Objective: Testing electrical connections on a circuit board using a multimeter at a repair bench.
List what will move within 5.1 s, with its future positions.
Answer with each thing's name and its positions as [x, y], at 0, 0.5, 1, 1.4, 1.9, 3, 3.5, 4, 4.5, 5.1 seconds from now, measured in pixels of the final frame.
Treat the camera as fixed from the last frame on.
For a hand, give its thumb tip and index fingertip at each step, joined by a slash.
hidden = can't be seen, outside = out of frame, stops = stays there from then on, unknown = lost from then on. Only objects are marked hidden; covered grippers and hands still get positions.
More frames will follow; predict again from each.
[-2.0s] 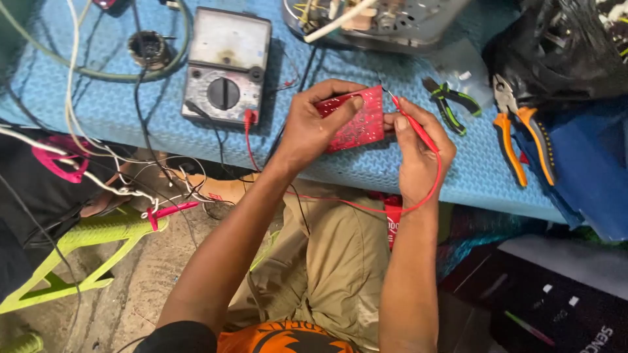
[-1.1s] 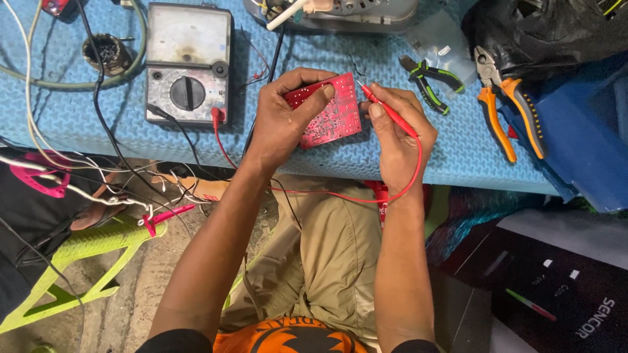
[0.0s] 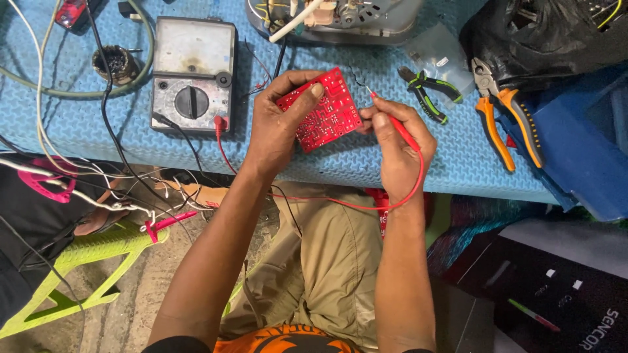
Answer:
red and black circuit board: [322, 111] [325, 111] [322, 109] [328, 115] [330, 113] [327, 116] [327, 121] [330, 123] [323, 119] [331, 126]
left hand: [322, 87]/[321, 76] [329, 94]/[328, 83] [321, 89]/[324, 81] [339, 106]/[338, 89] [335, 101]/[336, 86] [331, 103]/[329, 92] [335, 112]/[334, 97] [338, 116]/[337, 102] [320, 106]/[324, 92] [329, 119]/[336, 103]
right hand: [379, 117]/[375, 103] [359, 121]/[369, 105] [368, 122]/[372, 112] [365, 122]/[375, 105] [367, 122]/[376, 106] [369, 123]/[376, 107] [361, 124]/[371, 108] [367, 125]/[375, 108] [365, 128]/[374, 117] [365, 130]/[373, 117]

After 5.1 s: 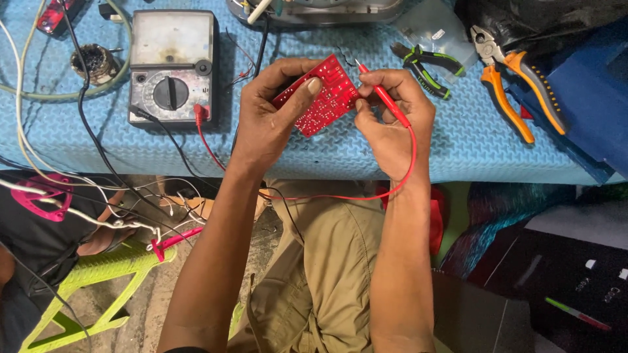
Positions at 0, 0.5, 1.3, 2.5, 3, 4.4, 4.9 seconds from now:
red and black circuit board: [318, 96] [311, 90] [311, 90] [321, 104] [333, 108] stops
red multimeter probe: [386, 97] [386, 97] [386, 98] [384, 104] [399, 99] [400, 89] [399, 87]
left hand: [313, 83]/[320, 68] [304, 72]/[308, 59] [305, 72]/[308, 60] [332, 111]/[329, 92] [348, 133]/[349, 77] [355, 145]/[347, 69] [356, 146]/[349, 69]
right hand: [359, 102]/[365, 83] [357, 99]/[366, 84] [357, 100]/[364, 84] [355, 100]/[357, 91] [375, 91]/[375, 99] [371, 96]/[380, 74] [372, 95]/[381, 72]

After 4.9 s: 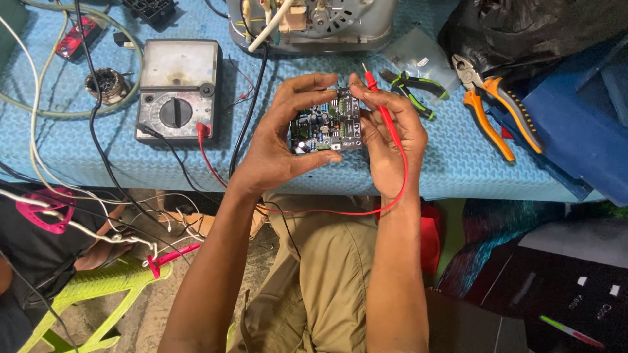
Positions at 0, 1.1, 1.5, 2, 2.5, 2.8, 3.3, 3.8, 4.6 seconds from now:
red and black circuit board: [325, 125] [323, 108] [324, 100] [322, 110] stops
left hand: [344, 162]/[336, 94] [351, 139]/[326, 79] [327, 111]/[303, 60] [315, 104]/[305, 79] [312, 103]/[305, 78] stops

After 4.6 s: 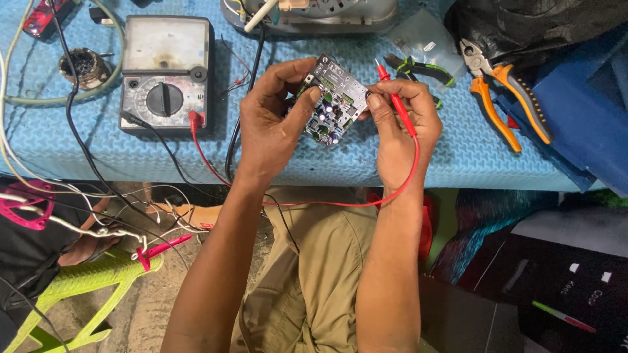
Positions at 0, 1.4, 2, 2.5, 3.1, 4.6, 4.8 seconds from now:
red and black circuit board: [330, 101] [331, 100] [327, 103] [326, 96] [305, 86] [286, 81] [288, 81]
red multimeter probe: [397, 102] [397, 101] [401, 107] [401, 108] [400, 112] [367, 116] [368, 116]
left hand: [315, 90]/[312, 64] [316, 91]/[312, 63] [338, 104]/[332, 88] [361, 119]/[344, 98] [315, 110]/[320, 77] [257, 74]/[285, 59] [256, 70]/[288, 55]
right hand: [374, 96]/[382, 92] [377, 97]/[383, 92] [374, 100]/[387, 92] [372, 103]/[386, 101] [372, 112]/[385, 105] [355, 104]/[363, 93] [356, 106]/[361, 99]

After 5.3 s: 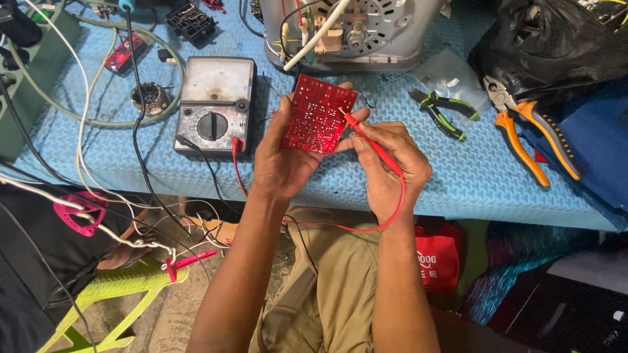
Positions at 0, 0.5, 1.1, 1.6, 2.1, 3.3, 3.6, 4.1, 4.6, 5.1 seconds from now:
red and black circuit board: [318, 115] [317, 115] [316, 115] [317, 116] [317, 116] [322, 125] [325, 127] [330, 134] stops
red multimeter probe: [375, 146] [372, 146] [371, 146] [371, 146] [370, 148] [410, 137] [406, 137] [405, 138] [399, 138] [399, 136]
left hand: [286, 102]/[330, 87] [282, 100]/[333, 88] [288, 91]/[328, 81] [287, 87]/[331, 88] [287, 86]/[331, 89] [285, 98]/[346, 105] [292, 96]/[349, 110] [314, 100]/[352, 107] [311, 104]/[352, 109] [303, 103]/[343, 104]
right hand: [358, 138]/[361, 129] [354, 137]/[356, 130] [348, 141]/[355, 128] [348, 143]/[354, 128] [348, 141]/[352, 127] [399, 127]/[397, 111] [383, 129]/[393, 112] [377, 131]/[391, 115] [366, 131]/[383, 116] [374, 129]/[387, 117]

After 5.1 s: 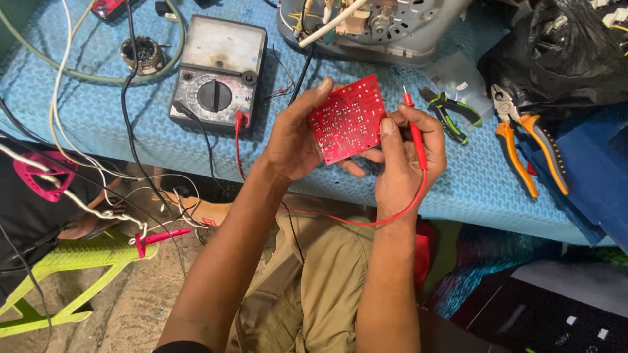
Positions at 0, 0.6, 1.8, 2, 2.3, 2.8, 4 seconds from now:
red multimeter probe: [416, 132] [412, 129] [406, 127] [404, 127] [420, 131] [400, 135] [396, 131]
left hand: [329, 83]/[367, 90] [350, 92]/[351, 94] [358, 102]/[350, 101] [357, 102]/[350, 103] [354, 101]/[350, 101] [354, 102]/[353, 98] [354, 101]/[356, 100]
right hand: [391, 121]/[406, 111] [386, 120]/[397, 107] [388, 119]/[388, 106] [387, 121]/[388, 106] [409, 117]/[418, 90] [388, 120]/[388, 106] [383, 119]/[383, 103]

